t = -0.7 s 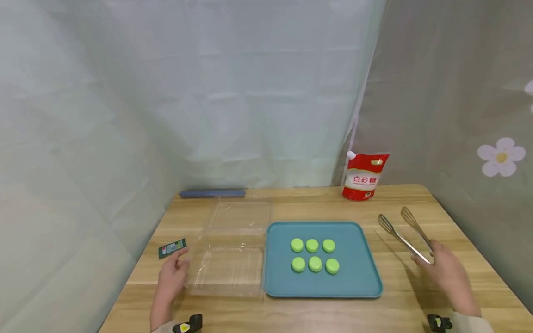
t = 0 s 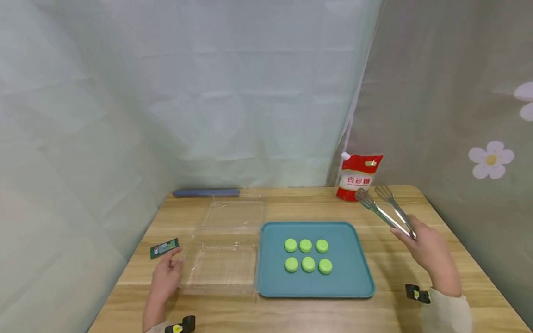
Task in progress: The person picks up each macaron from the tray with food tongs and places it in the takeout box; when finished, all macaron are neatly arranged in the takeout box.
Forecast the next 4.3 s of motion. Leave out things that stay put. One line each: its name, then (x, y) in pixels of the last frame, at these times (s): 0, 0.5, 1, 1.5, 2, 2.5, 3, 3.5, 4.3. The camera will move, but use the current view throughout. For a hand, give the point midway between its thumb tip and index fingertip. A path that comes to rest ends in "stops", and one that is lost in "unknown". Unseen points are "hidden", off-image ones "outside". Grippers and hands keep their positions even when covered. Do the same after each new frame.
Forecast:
metal food tongs: (390, 215) (371, 207) (347, 211) (329, 224) (319, 240) (316, 243) (314, 243) (310, 242) (301, 227)
green macaron: (291, 245) (291, 245) (291, 245) (291, 245) (291, 245) (291, 245) (291, 244) (288, 242) (278, 223)
right hand: (392, 224) (376, 222) (350, 224) (334, 238) (324, 248) (321, 256) (320, 256) (317, 255) (308, 243)

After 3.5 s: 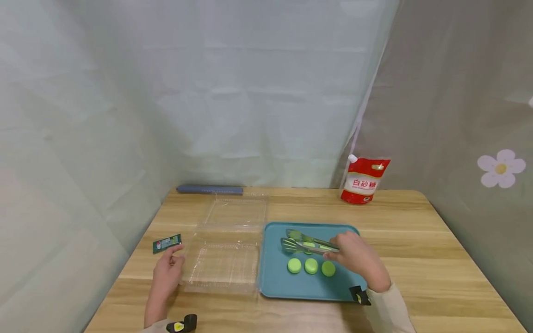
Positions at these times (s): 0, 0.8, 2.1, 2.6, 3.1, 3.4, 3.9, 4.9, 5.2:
metal food tongs: (315, 244) (306, 229) (245, 238) (236, 239) (230, 242) (229, 243) (235, 238) (271, 229) (281, 230)
green macaron: (291, 243) (283, 224) (225, 243) (216, 247) (209, 251) (209, 254) stops
right hand: (320, 257) (312, 245) (255, 243) (241, 245) (235, 247) (235, 248) (244, 246) (280, 245) (290, 245)

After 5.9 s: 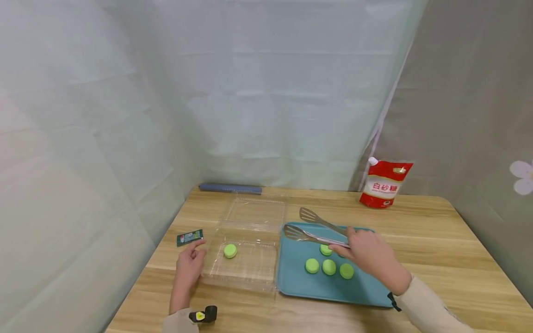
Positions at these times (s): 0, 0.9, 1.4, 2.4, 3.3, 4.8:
metal food tongs: (323, 232) (354, 246) (355, 249) (352, 243) (348, 242) (338, 227)
green macaron: (326, 249) (326, 249) (326, 249) (324, 243) (325, 241) (311, 222)
right hand: (333, 250) (366, 262) (364, 264) (364, 257) (357, 257) (350, 242)

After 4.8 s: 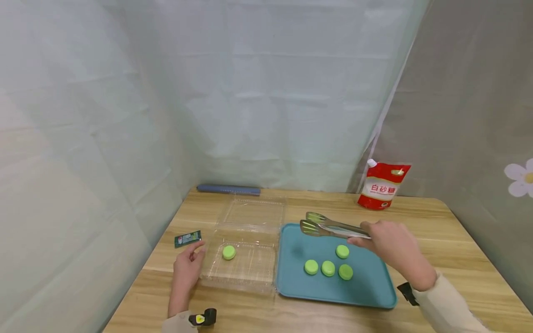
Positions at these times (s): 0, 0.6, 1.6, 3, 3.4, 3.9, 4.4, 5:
metal food tongs: (338, 228) (315, 227) (278, 238) (271, 246) (274, 244) (291, 239) (312, 233) (343, 231)
green macaron: (311, 223) (287, 222) (253, 240) (247, 253) stops
right hand: (350, 244) (326, 243) (288, 250) (278, 256) (284, 259) (298, 255) (320, 249) (351, 247)

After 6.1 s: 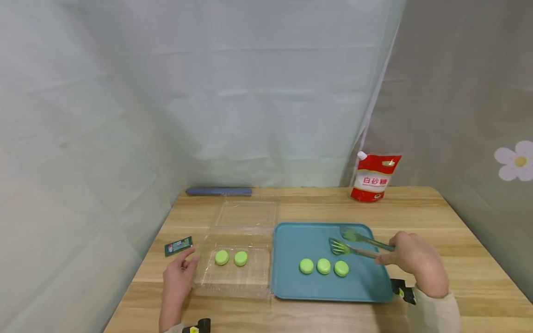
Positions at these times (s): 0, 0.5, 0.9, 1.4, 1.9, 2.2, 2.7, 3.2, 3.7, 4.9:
metal food tongs: (366, 246) (365, 250) (364, 246) (354, 241) (337, 237) (320, 234) (294, 237) (282, 245) (278, 248) (300, 248)
green macaron: (337, 248) (338, 247) (338, 241) (327, 234) (308, 232) (290, 231) (265, 237) (255, 249) (257, 256) (258, 257)
right hand: (374, 258) (373, 260) (371, 259) (362, 255) (346, 253) (330, 249) (307, 249) (290, 255) (279, 256) (310, 258)

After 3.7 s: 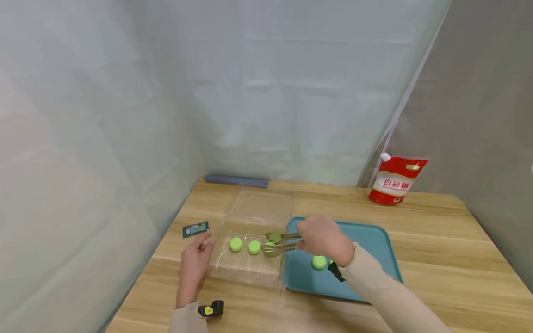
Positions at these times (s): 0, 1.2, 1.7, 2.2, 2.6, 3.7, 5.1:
metal food tongs: (291, 241) (314, 243) (328, 249) (345, 256) (348, 263) (346, 261) (300, 240)
green macaron: (319, 262) (319, 262) (319, 262) (319, 262) (319, 262) (318, 257) (270, 235)
right hand: (293, 249) (324, 255) (339, 260) (355, 272) (360, 279) (358, 277) (313, 258)

